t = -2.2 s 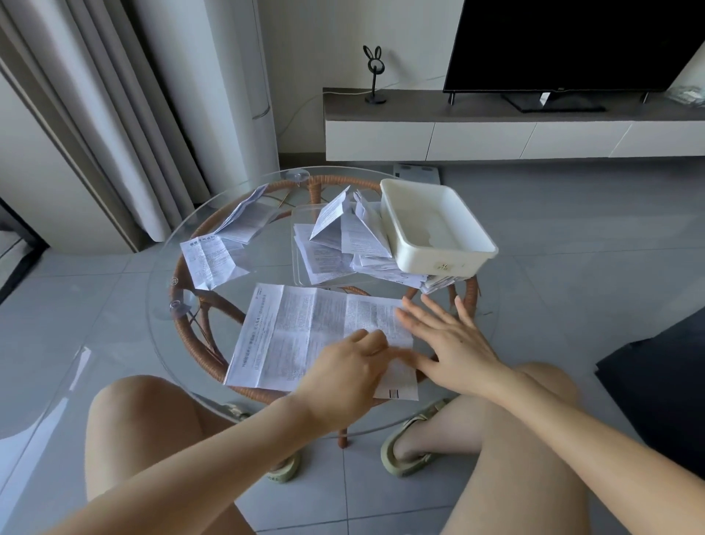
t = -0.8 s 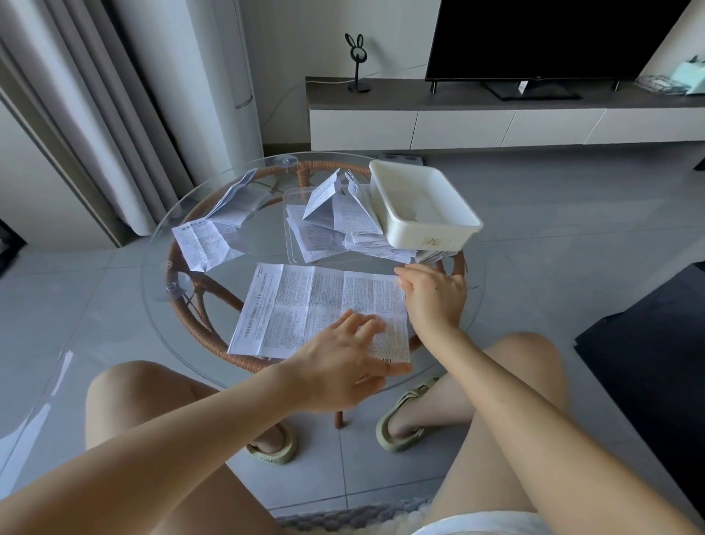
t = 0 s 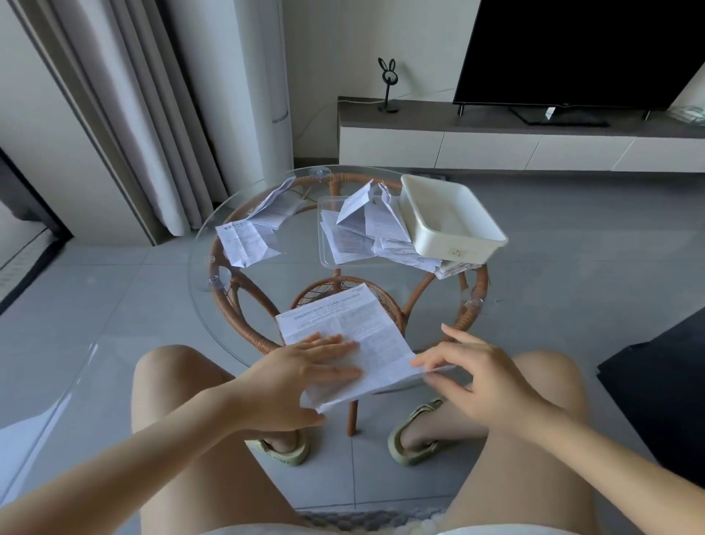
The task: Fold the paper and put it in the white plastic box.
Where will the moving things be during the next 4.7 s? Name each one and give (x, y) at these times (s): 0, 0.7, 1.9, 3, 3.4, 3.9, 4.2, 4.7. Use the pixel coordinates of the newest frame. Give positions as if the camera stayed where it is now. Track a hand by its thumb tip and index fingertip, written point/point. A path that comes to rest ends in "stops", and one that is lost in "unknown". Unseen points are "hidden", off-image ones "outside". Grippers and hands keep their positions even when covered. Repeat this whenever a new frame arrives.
large printed paper sheet: (350, 344) (340, 329) (351, 334) (345, 333) (346, 333) (349, 333) (344, 336) (337, 360)
left hand: (328, 413)/(364, 364) (282, 346)/(293, 356) (349, 342)/(350, 319) (365, 349)/(353, 301) (367, 352)/(355, 300) (368, 352)/(357, 301) (363, 364)/(351, 314) (323, 403)/(339, 391)
right hand: (420, 371)/(426, 372) (366, 307)/(377, 310) (369, 306)/(379, 307) (377, 353)/(393, 318) (374, 359)/(395, 325) (417, 356)/(405, 313) (363, 402)/(372, 352) (363, 380)/(370, 404)

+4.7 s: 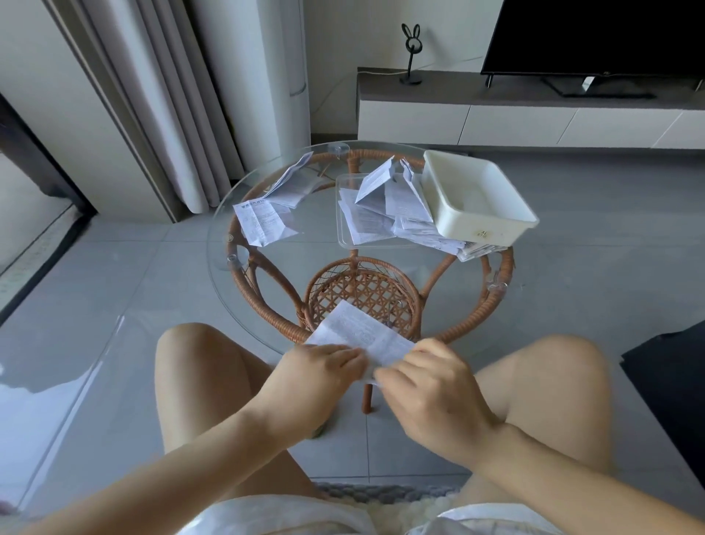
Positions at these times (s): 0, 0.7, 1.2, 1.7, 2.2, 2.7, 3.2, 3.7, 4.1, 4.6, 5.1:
large printed paper sheet: (358, 342) (383, 331) (383, 331) (384, 330) (386, 332) (408, 318) (379, 334) (383, 331) (384, 330) (344, 195) (303, 187)
left hand: (343, 383)/(359, 372) (354, 350)/(348, 356) (347, 329)/(337, 350) (344, 320)/(327, 314) (344, 332)/(373, 294) (353, 339)/(371, 302) (346, 335)/(369, 305) (345, 334)/(368, 308) (270, 263)/(288, 257) (281, 200)/(292, 191) (248, 197)/(254, 191)
right hand: (385, 363)/(392, 387) (399, 344)/(429, 356) (402, 322)/(426, 333) (400, 315)/(425, 323) (409, 325)/(421, 326) (370, 331)/(372, 300) (408, 335)/(403, 300) (404, 353)/(405, 315) (420, 328)/(410, 325) (365, 186)/(359, 191) (315, 181)/(320, 170)

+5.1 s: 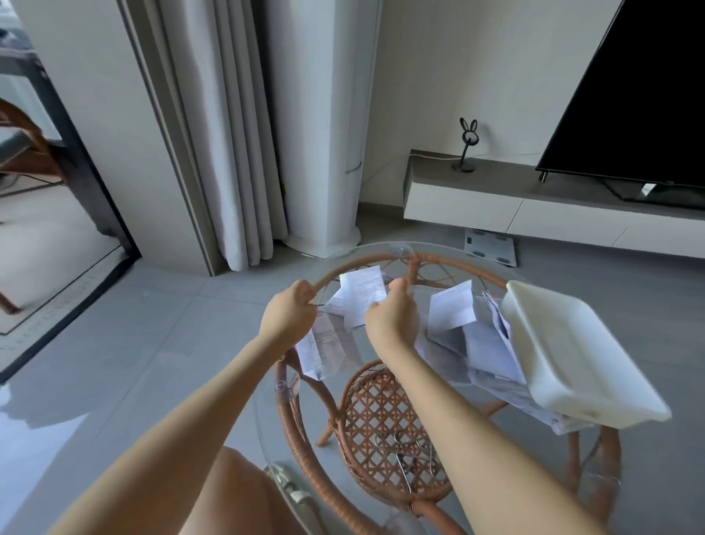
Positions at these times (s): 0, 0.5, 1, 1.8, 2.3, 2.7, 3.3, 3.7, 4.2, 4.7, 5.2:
small printed paper sheet: (325, 345) (326, 350) (316, 395) (440, 476) (454, 510) (442, 531) (423, 507) (423, 500) (421, 493) (427, 505) (431, 528)
left hand: (306, 306)/(313, 298) (312, 330)/(295, 327) (290, 373)/(295, 371) (393, 424)/(395, 385) (426, 520)/(423, 518) (404, 505)/(383, 522) (394, 495)/(387, 485) (390, 509)/(410, 494) (397, 504)/(407, 499) (402, 516)/(411, 490) (390, 500)/(410, 493)
right hand: (383, 301)/(389, 287) (346, 313)/(344, 312) (336, 401)/(339, 409) (464, 484)/(477, 480) (461, 523)/(473, 488) (443, 480)/(475, 525) (415, 455)/(430, 461) (415, 444)/(435, 456) (422, 475)/(435, 454) (455, 497)/(465, 434) outside/(427, 507)

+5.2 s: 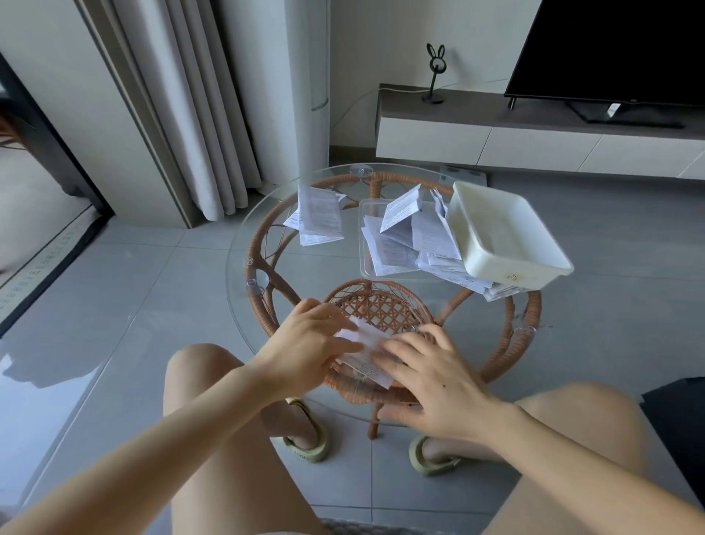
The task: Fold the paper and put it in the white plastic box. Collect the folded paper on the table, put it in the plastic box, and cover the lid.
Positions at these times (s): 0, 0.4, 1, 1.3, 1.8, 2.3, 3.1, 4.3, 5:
small printed paper sheet: (369, 351) (379, 390) (376, 381) (377, 380) (383, 373) (387, 384) (356, 381) (374, 181) (378, 184)
white plastic box: (508, 236) (508, 236) (508, 236) (508, 236) (508, 236) (507, 230) (451, 168) (316, 323) (316, 323)
folded printed leaflets: (401, 210) (401, 210) (401, 210) (401, 210) (401, 210) (401, 210) (401, 210) (401, 210) (429, 202)
folded printed leaflet: (434, 231) (434, 231) (434, 231) (434, 231) (434, 231) (434, 231) (434, 231) (451, 199) (459, 207)
left hand: (344, 349)/(362, 346) (381, 427)/(372, 408) (356, 371)/(347, 390) (352, 372)/(340, 392) (354, 395)/(374, 381) (362, 417)/(383, 392) (341, 358)/(346, 365) (358, 172)/(362, 180) (404, 219)/(386, 212)
right hand: (373, 407)/(377, 356) (397, 409)/(397, 416) (393, 389)/(410, 388) (386, 353)/(400, 367) (392, 395)/(386, 350) (499, 280)/(513, 249) (511, 209)/(501, 220) (461, 253)/(467, 226) (449, 219)/(440, 216)

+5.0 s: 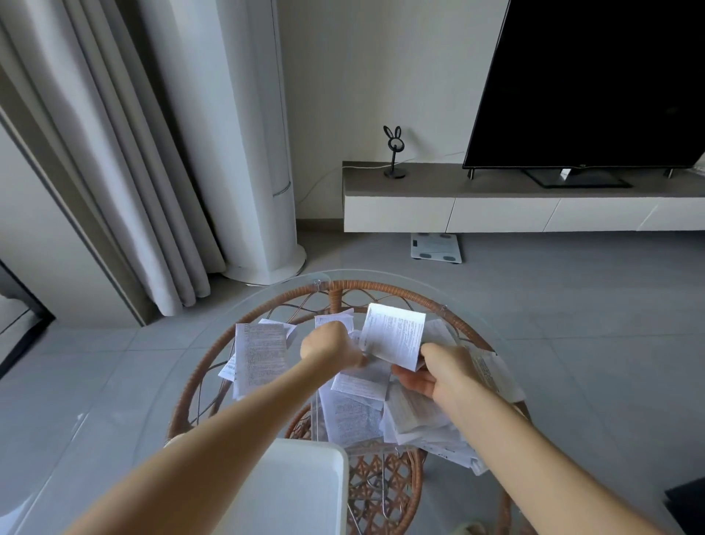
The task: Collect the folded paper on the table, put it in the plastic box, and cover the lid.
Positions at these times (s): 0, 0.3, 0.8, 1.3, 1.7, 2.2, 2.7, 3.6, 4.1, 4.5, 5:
large printed paper sheet: (260, 355) (260, 355) (260, 355) (260, 355) (260, 355) (260, 355) (274, 361) (307, 375) hidden hidden hidden
folded printed leaflets: (391, 336) (386, 317) (300, 335) (253, 334) (250, 342) (257, 359) (233, 373) (231, 373) (312, 382) (276, 381) (298, 358)
folded printed leaflet: (352, 411) (352, 411) (340, 397) (344, 380) (345, 364) (356, 291) hidden hidden hidden hidden hidden
folded printed leaflet: (422, 379) (427, 386) (435, 399) stops
left hand: (366, 354)/(342, 352) (344, 321)/(352, 324) (278, 333)/(286, 327) (233, 334)/(238, 323) (226, 342)/(235, 331) (230, 359)/(248, 345) (225, 350)/(228, 355) (259, 352)/(231, 357) (314, 376)/(305, 333) (264, 401)/(267, 342) (288, 344)/(302, 332)
right hand: (416, 360)/(406, 355) (402, 349)/(396, 344) (352, 422)/(351, 390) (369, 445)/(362, 441) (314, 401)/(343, 367) (365, 332)/(354, 323) (293, 368)/(277, 370) (305, 342)/(305, 352) (328, 365)/(321, 363) (292, 404)/(284, 383) (297, 375)/(300, 356)

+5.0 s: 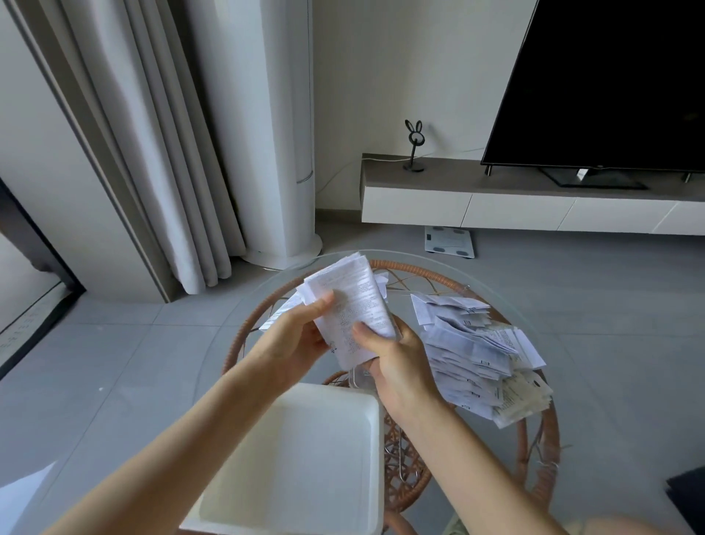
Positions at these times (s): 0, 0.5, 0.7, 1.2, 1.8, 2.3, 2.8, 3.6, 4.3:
folded printed leaflets: (349, 311) (344, 315) (362, 317) (373, 322) (363, 310) (353, 329) (347, 313) (364, 297) (353, 305)
folded printed leaflet: (468, 345) (476, 331) (475, 268) hidden hidden hidden hidden hidden hidden
narrow folded printed leaflet: (449, 306) (449, 306) (449, 306) (449, 306) (449, 306) (449, 306) (449, 306) (443, 252) hidden
left hand: (342, 297)/(349, 292) (337, 282)/(338, 283) (355, 284)/(353, 284) (370, 291)/(361, 292) (328, 276)/(358, 298) (350, 342)/(357, 316) (348, 294)/(347, 285) (355, 280)/(354, 275) (337, 289)/(333, 282)
right hand: (348, 326)/(350, 311) (508, 311)/(510, 322) (463, 291)/(451, 292) (410, 285)/(387, 330) (366, 375)/(363, 359) (366, 331)/(361, 296) (406, 278)/(411, 257) (473, 240)/(481, 260) (444, 337)/(463, 293)

